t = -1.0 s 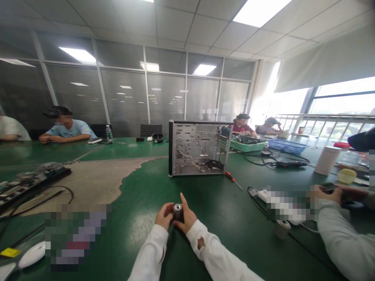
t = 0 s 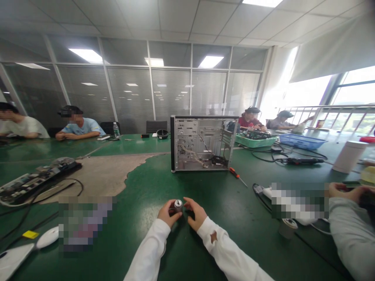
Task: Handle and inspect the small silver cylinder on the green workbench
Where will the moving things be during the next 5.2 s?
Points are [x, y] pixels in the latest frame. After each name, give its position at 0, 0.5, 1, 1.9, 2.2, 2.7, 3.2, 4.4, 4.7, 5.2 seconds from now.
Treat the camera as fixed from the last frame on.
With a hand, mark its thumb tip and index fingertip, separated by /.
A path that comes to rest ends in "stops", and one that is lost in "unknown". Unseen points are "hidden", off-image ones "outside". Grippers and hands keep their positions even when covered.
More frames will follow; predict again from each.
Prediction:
small silver cylinder: [178, 207] [176, 206] [177, 207] [180, 214] [179, 217] [182, 210] stops
left hand: [180, 213]/[178, 202] [180, 214]/[178, 202] [181, 215]/[178, 202] [177, 212]/[179, 201] [179, 214]/[181, 202] [185, 215]/[180, 201] [179, 209]/[178, 200] [178, 204]/[184, 200] [184, 208]/[182, 202] [185, 212]/[179, 201]
right hand: [192, 219]/[184, 199] [190, 222]/[179, 200] [188, 224]/[178, 201] [183, 230]/[182, 203] [181, 233]/[182, 207] [183, 223]/[186, 204] [186, 231]/[184, 201] [183, 224]/[186, 203] [186, 222]/[187, 202] [183, 226]/[185, 202]

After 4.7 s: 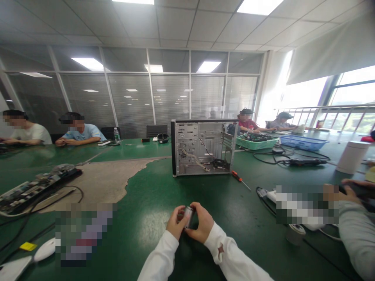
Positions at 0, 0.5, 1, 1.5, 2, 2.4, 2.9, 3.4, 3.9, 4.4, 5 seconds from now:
small silver cylinder: [187, 216] [185, 218] [182, 217] [183, 218] [185, 214] [186, 213] [186, 218] [182, 214] [177, 213] [180, 216] [184, 220]
left hand: [187, 215]/[185, 208] [188, 219]/[181, 207] [180, 210]/[183, 206] [180, 210]/[183, 206] [181, 209]/[185, 209] [181, 209]/[185, 210] [188, 216]/[186, 213] [188, 218]/[185, 208] [185, 214]/[180, 206] [187, 223]/[183, 214] [186, 231]/[187, 215]
right hand: [190, 229]/[190, 208] [187, 234]/[188, 209] [187, 237]/[187, 205] [184, 232]/[187, 210] [188, 217]/[186, 216] [188, 216]/[186, 216] [188, 232]/[189, 211] [193, 224]/[191, 198] [195, 221]/[190, 202] [194, 219]/[188, 210] [189, 217]/[185, 215]

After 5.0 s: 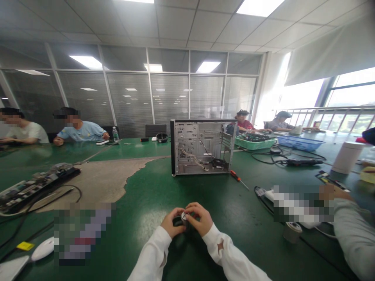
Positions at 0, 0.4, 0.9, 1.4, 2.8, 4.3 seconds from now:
small silver cylinder: [183, 219] [184, 219] [174, 215] [174, 215] [174, 215] [325, 262]
tiny metal fitting: [184, 213] [187, 211] [190, 216] stops
left hand: [185, 229]/[186, 213] [187, 228]/[187, 215] [176, 222]/[176, 210] [168, 225]/[176, 207] [164, 218]/[171, 209] [169, 214]/[172, 207]
right hand: [188, 216]/[184, 214] [189, 213]/[187, 212] [192, 218]/[190, 218] [205, 214]/[199, 209] [187, 221]/[182, 211] [316, 258]/[334, 244]

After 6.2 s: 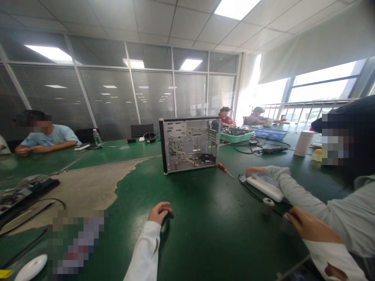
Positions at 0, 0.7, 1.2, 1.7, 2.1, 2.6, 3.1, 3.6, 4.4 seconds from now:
small silver cylinder: [267, 206] [267, 206] [267, 206] [227, 211] [190, 215] [174, 209] [177, 207] stops
left hand: [167, 212]/[169, 205] [167, 212]/[169, 205] [167, 213]/[169, 206] [167, 213]/[169, 206] [168, 211]/[169, 206] [176, 210]/[173, 201] [177, 216]/[174, 202] [180, 214]/[179, 207] [179, 211]/[176, 203]

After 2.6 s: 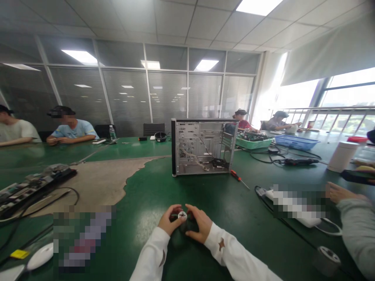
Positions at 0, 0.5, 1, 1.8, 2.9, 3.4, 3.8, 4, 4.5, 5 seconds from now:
small silver cylinder: [182, 218] [185, 216] [186, 218] [185, 216] [187, 217] [188, 221] [189, 224] [188, 224] [188, 223] [189, 219]
left hand: [183, 217]/[181, 207] [185, 224]/[182, 208] [187, 222]/[187, 214] [187, 219]/[184, 210] [181, 214]/[179, 206] [182, 217]/[181, 209] [183, 220]/[183, 211] stops
right hand: [189, 234]/[185, 206] [193, 233]/[189, 203] [193, 231]/[187, 205] [191, 231]/[187, 208] [191, 235]/[189, 206] [193, 238]/[189, 206] [194, 245]/[186, 209] [194, 245]/[186, 210] [193, 243]/[186, 211] [190, 234]/[190, 210]

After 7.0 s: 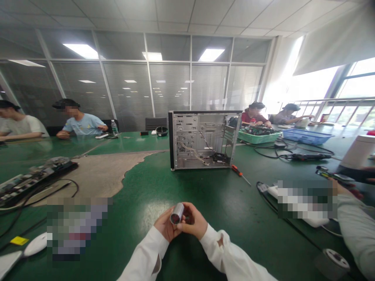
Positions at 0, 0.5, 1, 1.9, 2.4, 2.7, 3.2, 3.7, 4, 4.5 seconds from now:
left hand: [175, 208]/[179, 205] [179, 212]/[178, 203] [181, 215]/[179, 204] [180, 220]/[179, 205] [180, 223]/[179, 204] [179, 223]/[179, 204] [179, 221]/[179, 203] stops
right hand: [179, 229]/[181, 207] [181, 219]/[182, 209] [181, 221]/[183, 209] [181, 224]/[183, 210] [180, 228]/[182, 208] [180, 228]/[183, 208] [180, 227]/[184, 206] [180, 229]/[183, 206] [180, 225]/[184, 207] [181, 226]/[184, 207]

